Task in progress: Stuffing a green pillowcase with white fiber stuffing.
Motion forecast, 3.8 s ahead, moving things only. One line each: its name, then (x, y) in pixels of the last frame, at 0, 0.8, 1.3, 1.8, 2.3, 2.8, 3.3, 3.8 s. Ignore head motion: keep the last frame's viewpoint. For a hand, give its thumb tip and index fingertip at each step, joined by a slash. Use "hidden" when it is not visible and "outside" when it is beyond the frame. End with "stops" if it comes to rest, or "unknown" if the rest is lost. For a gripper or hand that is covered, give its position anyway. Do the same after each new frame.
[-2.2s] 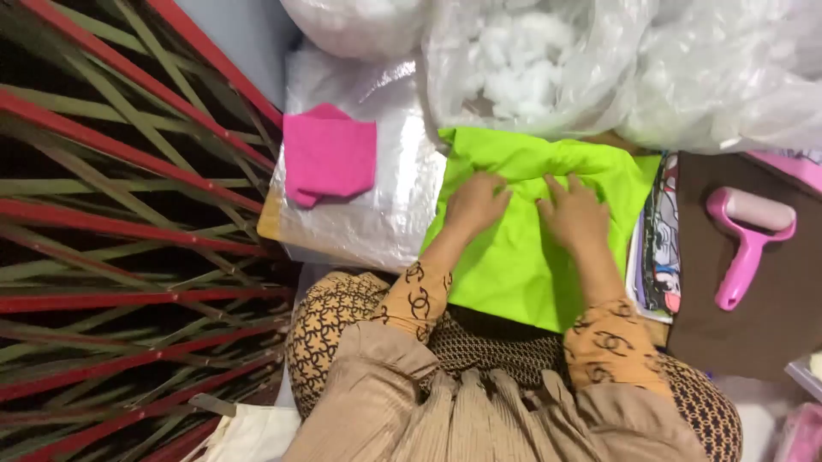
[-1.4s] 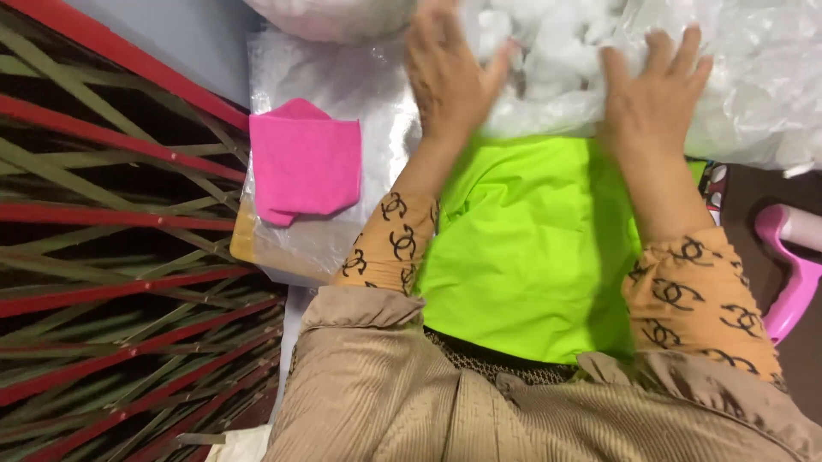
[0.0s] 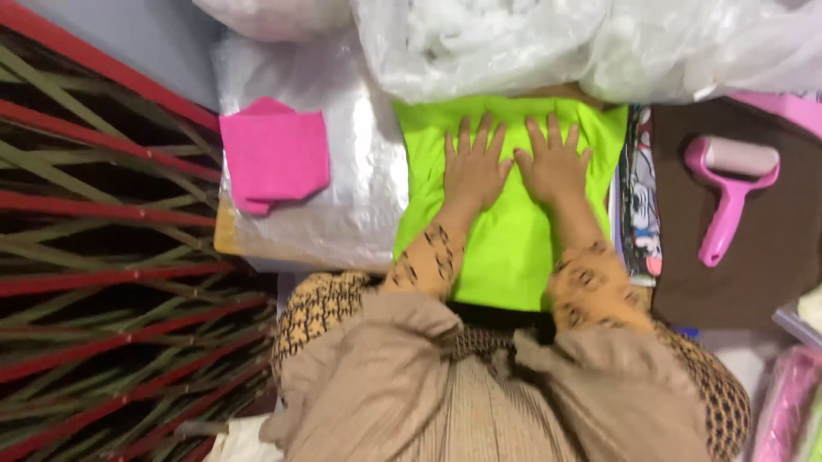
green pillowcase: (510, 199) (518, 203) (568, 162) (627, 159) (560, 181) (512, 195) (500, 188) (500, 182)
left hand: (510, 157)/(503, 127) (470, 218)/(435, 172) (436, 210)/(415, 161) (485, 227)/(487, 198) (483, 211)/(474, 178) (486, 203)/(483, 175) (487, 179)/(477, 154) (477, 150)/(465, 123)
right hand: (518, 148)/(529, 120) (503, 282)/(513, 214) (692, 161)/(673, 106) (657, 219)/(658, 198) (597, 220)/(595, 173) (586, 181)/(612, 152) (495, 184)/(501, 155) (499, 142)/(515, 112)

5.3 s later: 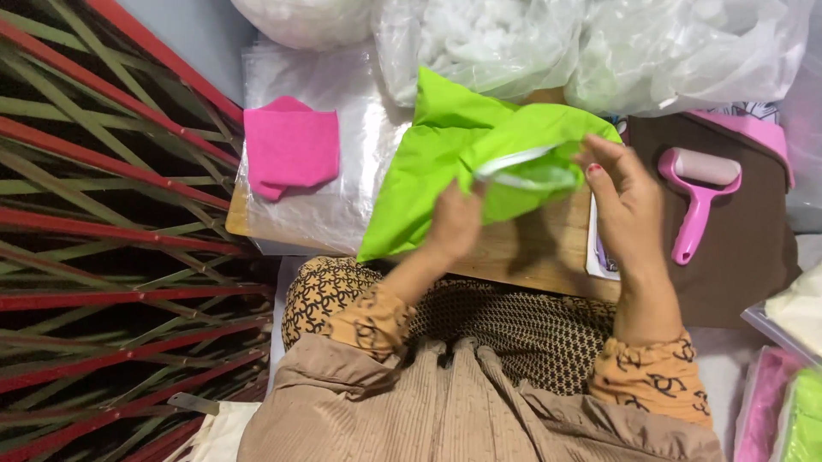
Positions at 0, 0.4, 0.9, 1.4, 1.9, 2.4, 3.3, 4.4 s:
green pillowcase: (482, 160) (453, 183) (558, 151) (558, 137) (499, 212) (583, 121) (591, 100) (540, 184)
left hand: (485, 185)/(480, 179) (446, 174)/(436, 149) (300, 124)/(312, 111) (373, 85)/(386, 79) (385, 260)/(391, 264) (329, 173)/(349, 149) (382, 82)/(388, 68) (343, 117)/(360, 135)
right hand: (595, 170)/(591, 133) (577, 193)/(566, 179) (771, 87)/(764, 89) (798, 137)/(791, 116) (643, 254)/(631, 247) outside/(786, 199) outside/(803, 102) unknown

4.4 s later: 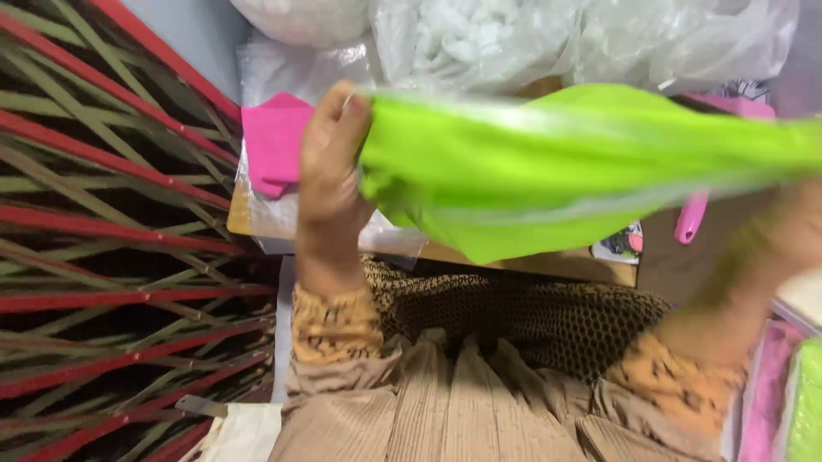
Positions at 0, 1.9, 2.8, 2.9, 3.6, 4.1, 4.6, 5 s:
green pillowcase: (559, 167) (541, 185) (502, 173) (506, 167) (530, 145) (533, 169) (556, 173) (531, 160)
left hand: (365, 105)/(380, 124) (433, 184)/(448, 149) (405, 170)/(415, 188) (410, 164)/(424, 154) (434, 111)/(431, 102) (423, 127)/(447, 123) (437, 163)/(446, 154) (417, 163)/(432, 164)

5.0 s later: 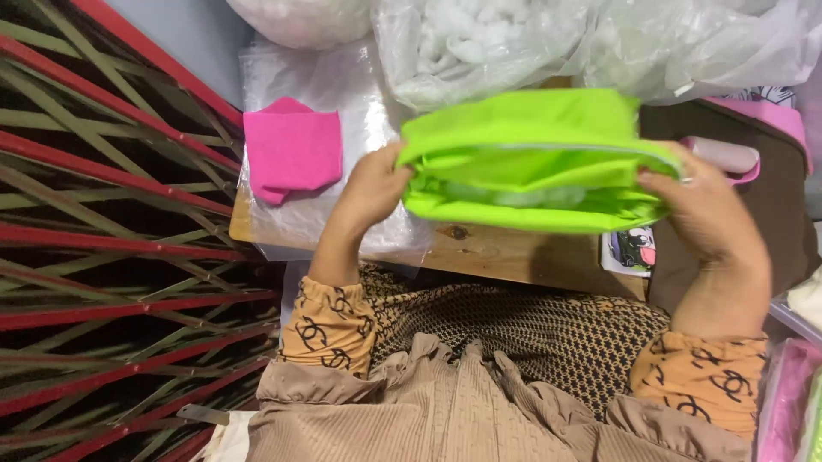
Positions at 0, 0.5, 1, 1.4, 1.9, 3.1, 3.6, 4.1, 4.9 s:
green pillowcase: (533, 163) (535, 194) (504, 174) (568, 148) (532, 168) (537, 166) (534, 175) (538, 151) (524, 162)
left hand: (413, 167)/(429, 167) (437, 158)/(460, 154) (386, 121)/(426, 106) (420, 108)/(416, 82) (440, 168)/(429, 153) (426, 174)/(438, 129) (420, 173)/(428, 132) (407, 151)/(419, 114) (432, 177)/(468, 115)
right hand: (638, 179)/(629, 151) (638, 174)/(634, 178) (620, 180)/(624, 184) (747, 92)/(711, 95) (649, 128)/(643, 133) (640, 159)/(649, 142) (635, 182)/(628, 173) (663, 130)/(684, 108) (613, 149)/(615, 101)

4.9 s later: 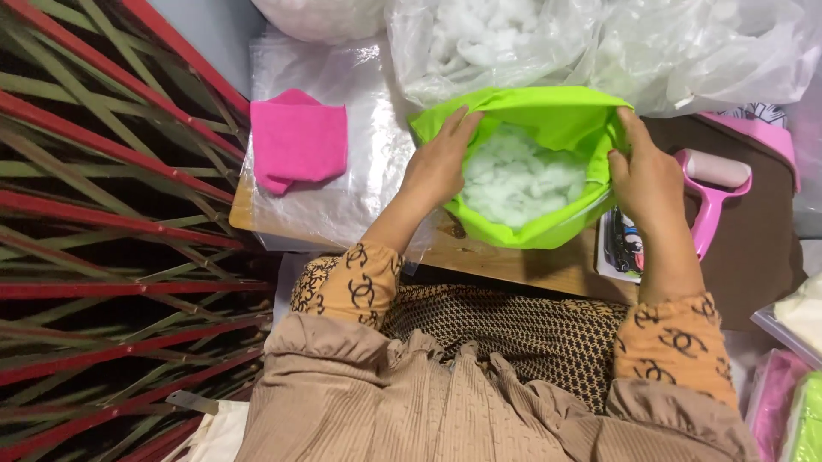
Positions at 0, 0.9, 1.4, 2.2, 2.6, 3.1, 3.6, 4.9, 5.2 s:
green pillowcase: (529, 164) (513, 182) (510, 185) (511, 203) stops
clump of white fiber stuffing: hidden hidden hidden (498, 12) (487, 57) (492, 51) (556, 88) (520, 215) (529, 219)
left hand: (440, 173)/(478, 115) (466, 220)/(482, 163) (499, 229)/(491, 160) (480, 32)/outside (481, 73)/(472, 56) (474, 53)/(455, 29) (488, 78)/(493, 37) (508, 215)/(510, 181) (508, 222)/(523, 189)
right hand: (618, 155)/(621, 109) (524, 241)/(511, 184) (505, 197)/(515, 163) (508, 48)/(506, 32) (488, 77)/(501, 34) (527, 83)/(518, 67) (598, 51)/(607, 32) (566, 215)/(572, 188) (548, 224)/(564, 186)

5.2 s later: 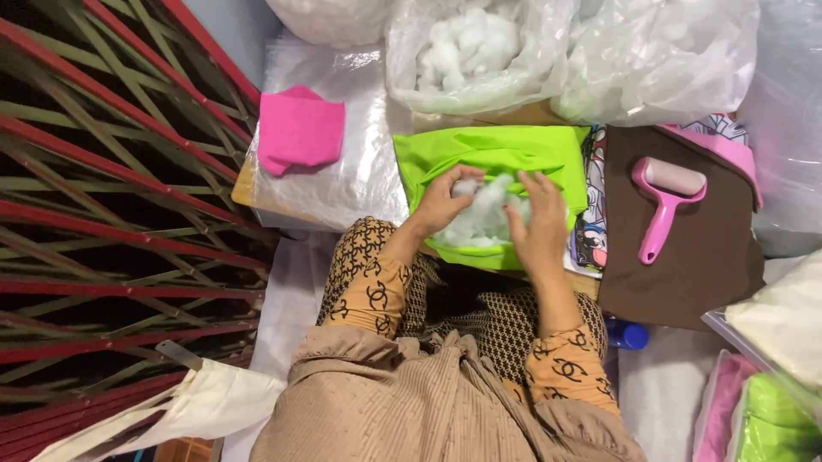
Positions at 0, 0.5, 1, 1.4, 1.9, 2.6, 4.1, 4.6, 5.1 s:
clump of white fiber stuffing: hidden hidden hidden (445, 48) (462, 78) (472, 55) (458, 142) (475, 163) (465, 118)
left hand: (474, 205)/(489, 176) (477, 200)/(493, 186) (466, 221)/(471, 200) (452, 109)/(448, 81) (449, 114)/(452, 105) (447, 99)/(448, 99) (454, 134)/(448, 119) (474, 169)/(470, 154) (458, 116)/(451, 102)
right hand: (508, 207)/(520, 172) (491, 227)/(491, 211) (486, 198)/(505, 169) (474, 123)/(478, 93) (476, 119)/(477, 101) (504, 69)/(502, 36) (509, 174)/(499, 173) (463, 190)/(462, 183) (516, 202)/(512, 193)

